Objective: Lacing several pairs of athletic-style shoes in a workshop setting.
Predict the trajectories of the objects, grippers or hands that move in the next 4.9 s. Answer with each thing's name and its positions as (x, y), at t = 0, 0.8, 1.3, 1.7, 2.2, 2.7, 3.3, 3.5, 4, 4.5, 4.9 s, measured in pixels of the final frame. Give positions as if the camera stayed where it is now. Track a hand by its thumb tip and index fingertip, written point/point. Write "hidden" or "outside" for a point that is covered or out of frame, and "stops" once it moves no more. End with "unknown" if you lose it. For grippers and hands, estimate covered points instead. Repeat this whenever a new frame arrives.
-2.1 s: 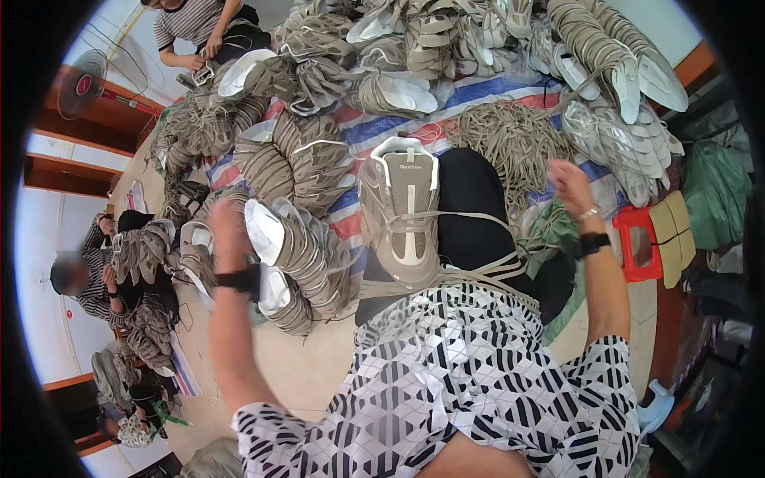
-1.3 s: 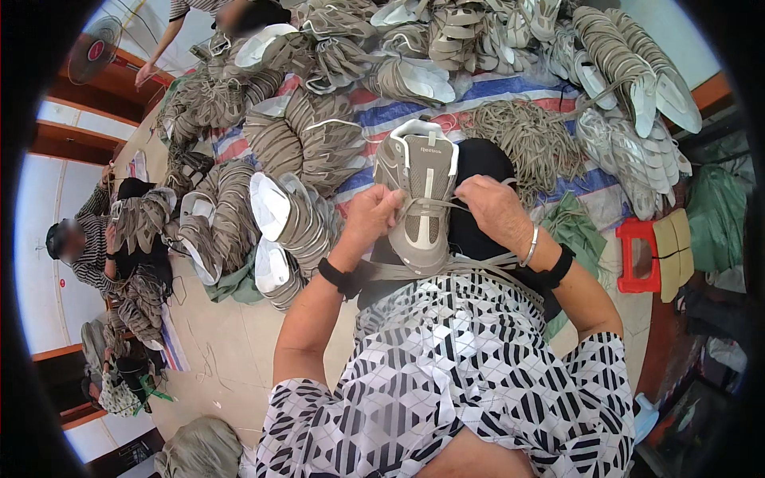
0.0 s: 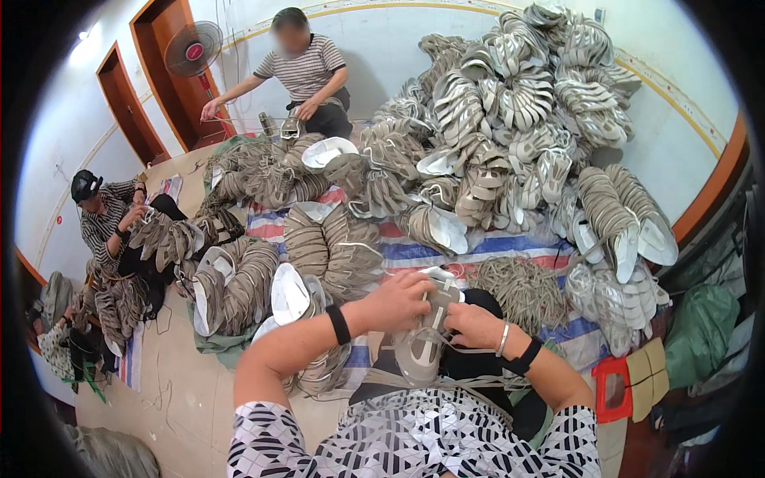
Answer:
flat taupe shoelace: (430, 336) (432, 335) (439, 334) (432, 331) (441, 334) (448, 336) (450, 334) (449, 334) (436, 333) (424, 333) (432, 325)
left hand: (418, 320)/(428, 306) (427, 320)/(424, 314) (441, 293)/(441, 294) (440, 298)/(442, 297) (421, 296)/(428, 290) (434, 302)/(435, 290) (432, 308)/(433, 278) (433, 309)/(436, 280) (414, 232)/(430, 211) (376, 342)/(374, 305) outside
right hand: (455, 343)/(451, 331) (454, 337)/(457, 335) (459, 302)/(461, 307) (435, 311)/(432, 317) (471, 292)/(465, 292) (445, 298)/(442, 307) (442, 291)/(440, 297) (449, 282)/(445, 293) (455, 283)/(452, 290) (458, 286)/(450, 291) (458, 279)/(452, 282)

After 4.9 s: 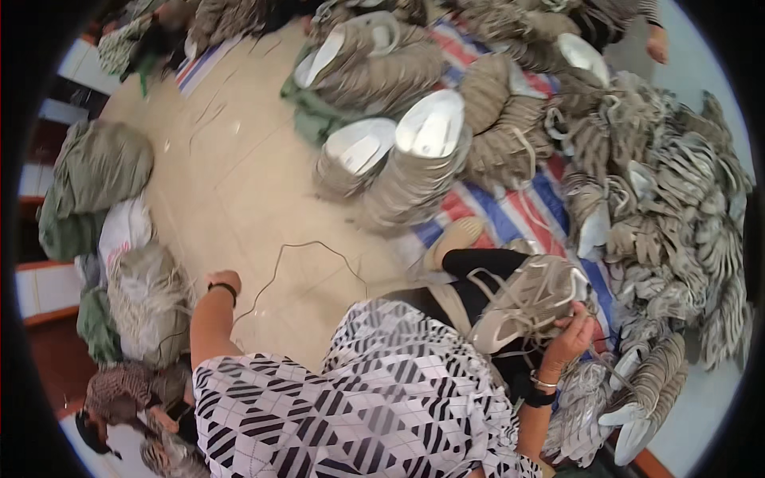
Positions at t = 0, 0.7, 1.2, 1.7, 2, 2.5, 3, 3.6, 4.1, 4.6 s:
taupe sneaker upper with white collar: (528, 304) (520, 305) (522, 307) (522, 307) (522, 307) (522, 307) (522, 307) (517, 303) (505, 297) (505, 297)
flat taupe shoelace: (521, 311) (513, 319) (529, 324) (515, 327) (512, 317) (517, 317) (514, 320) (521, 358) (542, 352) (512, 309)
left hand: (231, 285)/(229, 283) (331, 79)/(326, 56) (569, 242)/(576, 237) (537, 283)/(540, 280) (453, 166)/(457, 158) (301, 149)/(310, 133) (499, 210)/(521, 202) (531, 339)/(541, 345) (584, 315)/(569, 323) (470, 73)/(475, 79)
right hand: (578, 310)/(571, 302) (575, 311)/(564, 306) (613, 340)/(600, 335) (488, 385)/(481, 384) (488, 371)/(481, 373) (491, 365)/(488, 373) (494, 368)/(488, 370) (492, 410)/(489, 402) (567, 391)/(561, 380) (571, 401)/(577, 399)

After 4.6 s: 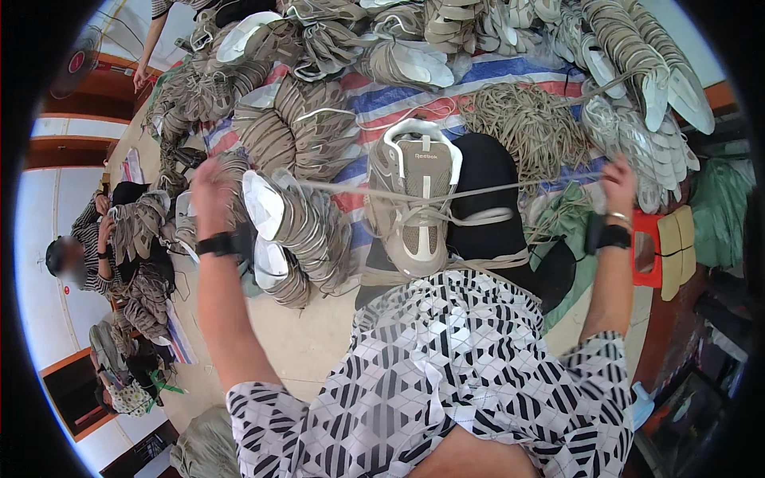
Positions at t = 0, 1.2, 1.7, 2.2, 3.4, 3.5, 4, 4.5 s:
left hand: (206, 167)/(214, 160) (403, 217)/(391, 213) (392, 212)/(379, 207) (367, 175)/(367, 172) (320, 179)/(329, 180) (355, 168)/(365, 164) (387, 197)/(388, 186) (387, 193)/(389, 205)
right hand: (610, 162)/(612, 153) (491, 159)/(489, 155) (527, 164)/(518, 165) (440, 227)/(447, 231) (519, 173)/(517, 169) (479, 174)/(479, 171) (461, 200)/(463, 205) (457, 198)/(461, 198)

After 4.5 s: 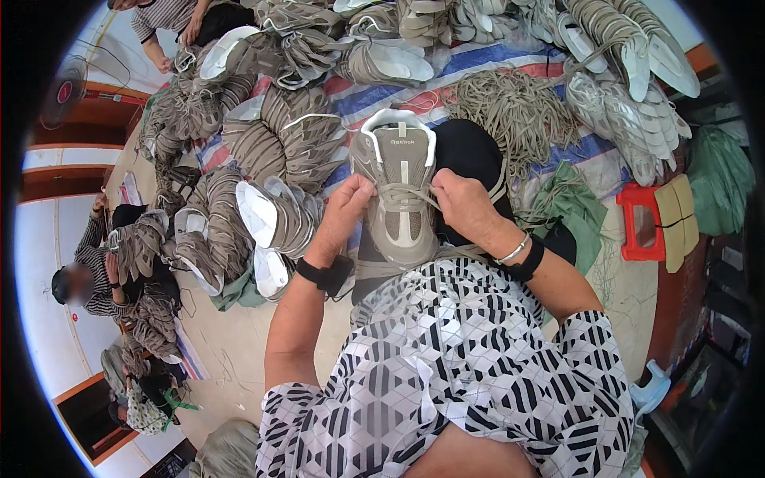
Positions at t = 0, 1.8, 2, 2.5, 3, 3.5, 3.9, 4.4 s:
taupe sneaker upper with white collar: (398, 189) (392, 193) (393, 190) (388, 204) (392, 191) (392, 191) (399, 191) (403, 190)
flat taupe shoelace: (404, 196) (399, 197) (401, 197) (401, 202) (427, 182) (407, 186) (416, 191) (412, 180)
left hand: (369, 187)/(373, 199) (376, 187)/(376, 181) (385, 192)/(381, 185) (393, 151)/(397, 152) (425, 150)/(438, 149) (324, 171)/(335, 165) (392, 203)/(389, 191) (380, 177)/(374, 175)
right hand: (437, 184)/(441, 184) (430, 185)/(435, 181) (428, 181)/(434, 180) (401, 162)/(397, 163) (449, 106)/(433, 126) (577, 129)/(570, 129) (439, 156)/(443, 166) (448, 146)/(448, 148)

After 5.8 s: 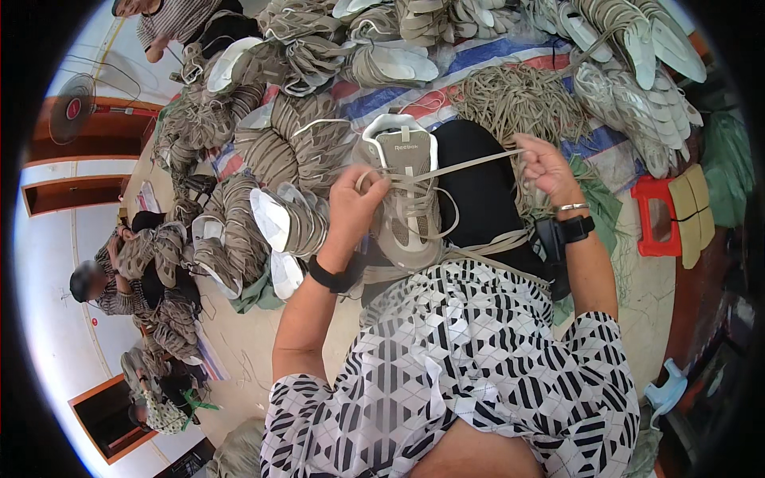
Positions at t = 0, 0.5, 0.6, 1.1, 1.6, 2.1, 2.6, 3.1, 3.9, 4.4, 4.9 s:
left hand: (387, 178)/(378, 184) (368, 186)/(363, 190) (353, 171)/(353, 176) (275, 145)/(275, 153) (202, 174)/(204, 182) (282, 204)/(287, 214) (372, 191)/(374, 196) (375, 189)/(378, 198) (375, 182)/(368, 178) (410, 180)/(405, 171) (411, 163)/(405, 162)
right hand: (522, 141)/(516, 141) (440, 226)/(439, 223) (450, 241)/(453, 238) (455, 166)/(456, 163) (449, 159)/(443, 158) (530, 170)/(532, 170) (443, 182)/(446, 180) (441, 185)/(443, 183) (436, 175)/(431, 165) (443, 174)/(439, 168) (442, 169)/(444, 163)

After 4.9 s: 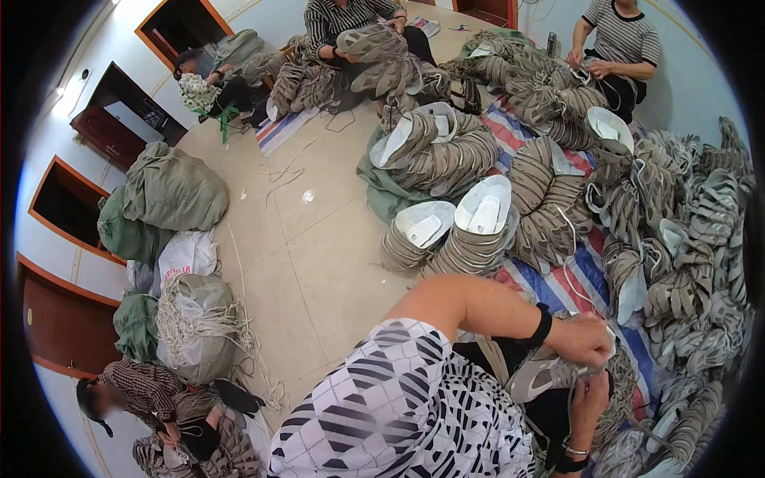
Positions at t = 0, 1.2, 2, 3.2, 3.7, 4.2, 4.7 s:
taupe sneaker upper with white collar: (559, 364) (574, 379) (557, 365) (559, 363) (562, 364) (581, 360) (575, 374)
flat taupe shoelace: (569, 376) (565, 381) (569, 388) (572, 397) (570, 414) (566, 409) (566, 375)
left hand: (591, 368)/(589, 361) (575, 351)/(577, 347) (580, 371)/(584, 367) (585, 375)/(585, 370) (590, 404)/(598, 401) (574, 410)/(589, 409) (576, 352)/(577, 346)
right hand: (581, 384)/(586, 385) (590, 393)/(587, 387) (598, 391)/(599, 387) (602, 371)/(597, 370) (604, 381)/(601, 379) (590, 376)/(588, 378) (582, 374)/(582, 376)

